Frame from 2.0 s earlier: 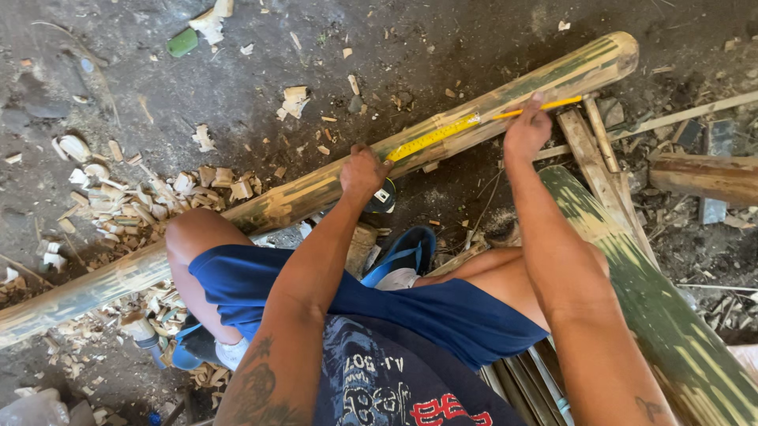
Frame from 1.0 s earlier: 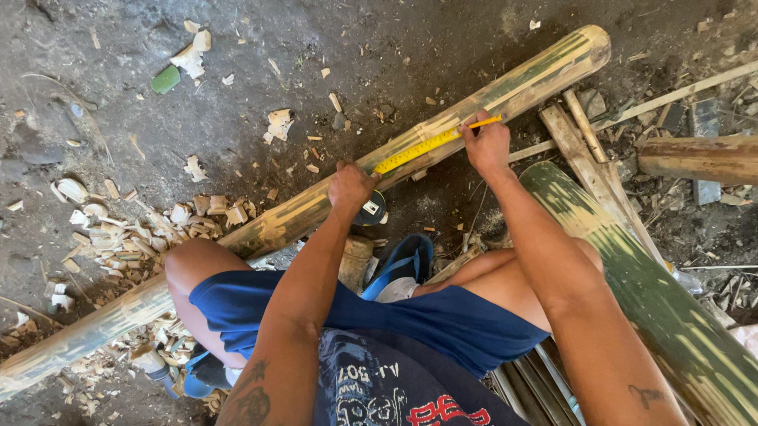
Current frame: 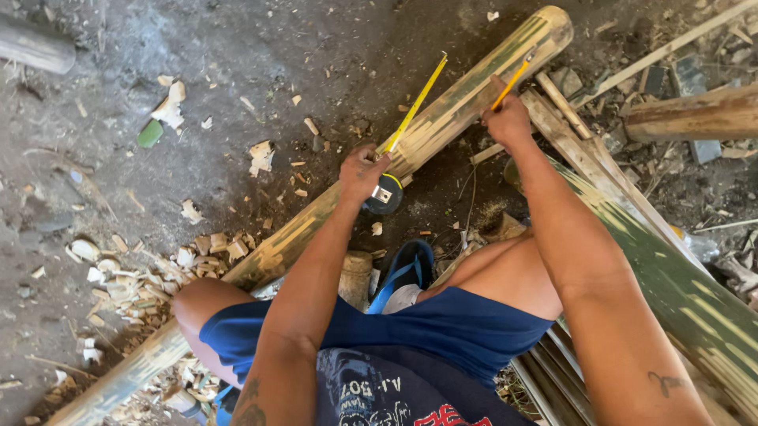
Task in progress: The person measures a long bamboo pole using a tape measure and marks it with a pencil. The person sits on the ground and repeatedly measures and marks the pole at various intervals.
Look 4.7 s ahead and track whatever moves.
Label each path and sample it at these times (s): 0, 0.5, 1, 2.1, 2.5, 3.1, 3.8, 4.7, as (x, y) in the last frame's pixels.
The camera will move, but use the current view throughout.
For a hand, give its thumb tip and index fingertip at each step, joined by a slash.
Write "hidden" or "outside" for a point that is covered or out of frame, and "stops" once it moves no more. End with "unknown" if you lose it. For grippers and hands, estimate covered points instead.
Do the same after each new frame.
yellow and black tape measure: (383, 195) (393, 198) (390, 199) (334, 211) (346, 227) (361, 220) stops
yellow pencil: (512, 83) (509, 84) (505, 86) (500, 88) (435, 102) (427, 113) (425, 116) (429, 106)
long bamboo pole: (288, 241) (296, 237) (294, 237) (267, 259) (272, 252) stops
left hand: (390, 156)/(375, 158) (400, 160)/(387, 168) (400, 162)/(386, 170) (339, 173)/(331, 170) (361, 193)/(347, 197) (366, 187)/(349, 192) (365, 187)/(338, 179) (364, 190)/(344, 190)
right hand: (482, 114)/(493, 79) (485, 120)/(488, 84) (483, 122)/(485, 85) (470, 111)/(472, 97) (442, 122)/(436, 105) (434, 126)/(429, 119) (434, 127)/(428, 119) (435, 121)/(430, 112)

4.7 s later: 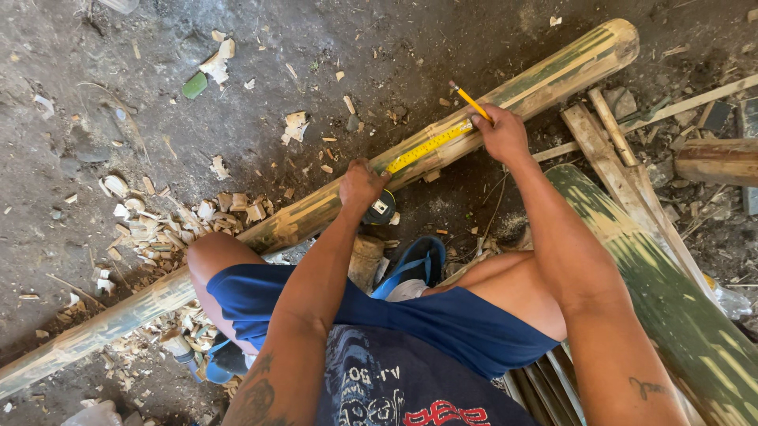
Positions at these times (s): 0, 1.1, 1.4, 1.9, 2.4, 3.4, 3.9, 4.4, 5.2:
yellow and black tape measure: (379, 207) (366, 206) (313, 214) (110, 334) outside outside outside outside outside
yellow pencil: (471, 102) (418, 101) (286, 94) (20, 265) outside outside outside outside outside
left hand: (389, 176)/(370, 172) (377, 173)/(365, 176) (308, 176)/(306, 190) (58, 311)/(96, 306) outside outside outside outside outside
right hand: (475, 118)/(472, 108) (437, 112)/(440, 107) (301, 110)/(296, 96) (33, 283)/(71, 277) outside outside outside outside outside

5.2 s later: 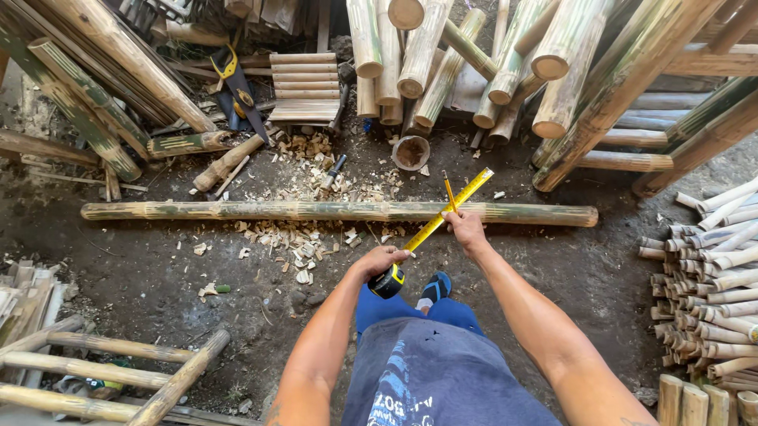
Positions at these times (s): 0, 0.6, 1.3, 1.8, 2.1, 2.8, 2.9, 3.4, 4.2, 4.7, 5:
yellow and black tape measure: (386, 280) (375, 253) (491, 294) (478, 293) (423, 264) (346, 234) (343, 231) (328, 216) (318, 218) (368, 230) (370, 231)
yellow pencil: (450, 194) (440, 197) (532, 250) (518, 245) (477, 225) (407, 201) (398, 203) (407, 192) (414, 191) (434, 201) (428, 203)
left hand: (408, 253)/(403, 261) (401, 231)/(397, 241) (509, 271)/(507, 284) (499, 269)/(492, 283) (443, 244)/(435, 252) (358, 224)/(355, 226) (356, 220)/(352, 221) (334, 204)/(326, 200) (323, 205)/(312, 206) (375, 222)/(369, 219) (379, 221)/(372, 219)
right hand: (445, 213)/(444, 218) (431, 212)/(430, 220) (520, 266)/(515, 270) (507, 261)/(504, 265) (462, 239)/(464, 244) (402, 207)/(404, 203) (397, 209)/(398, 207) (409, 201)/(413, 199) (418, 199)/(419, 202) (441, 209)/(439, 210) (434, 209)/(435, 212)

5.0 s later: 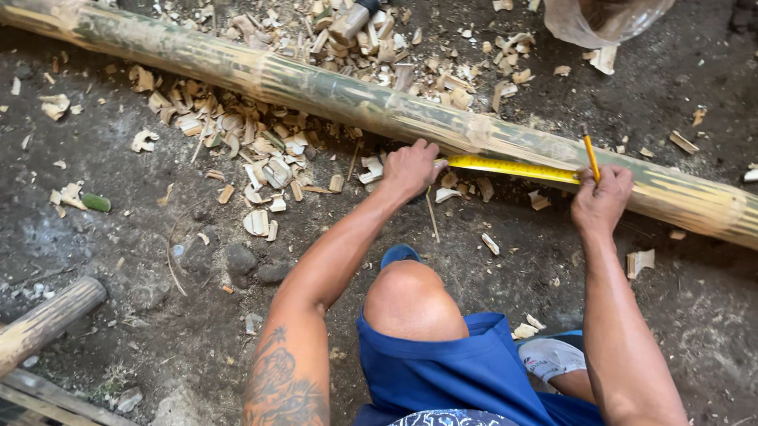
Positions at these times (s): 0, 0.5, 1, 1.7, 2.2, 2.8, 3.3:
yellow and black tape measure: (418, 178) (342, 127) (293, 122) (240, 87) (245, 86) (335, 148) (485, 158)
yellow pencil: (591, 156) (531, 115) (432, 86) (409, 72) (407, 71) (534, 89) (510, 196)
long bamboo pole: (381, 111) (373, 110) (369, 108) (396, 124) stops
left hand: (447, 164)/(432, 154) (369, 99)/(339, 84) (312, 87)/(283, 77) (240, 74)/(231, 78) (250, 69)/(236, 80) (365, 123)/(353, 123) (533, 121)/(517, 128)
right hand: (588, 172)/(587, 180) (535, 136)/(531, 137) (442, 107)/(443, 111) (416, 92)/(418, 103) (412, 90)/(416, 104) (528, 114)/(521, 116) (555, 182)/(555, 176)

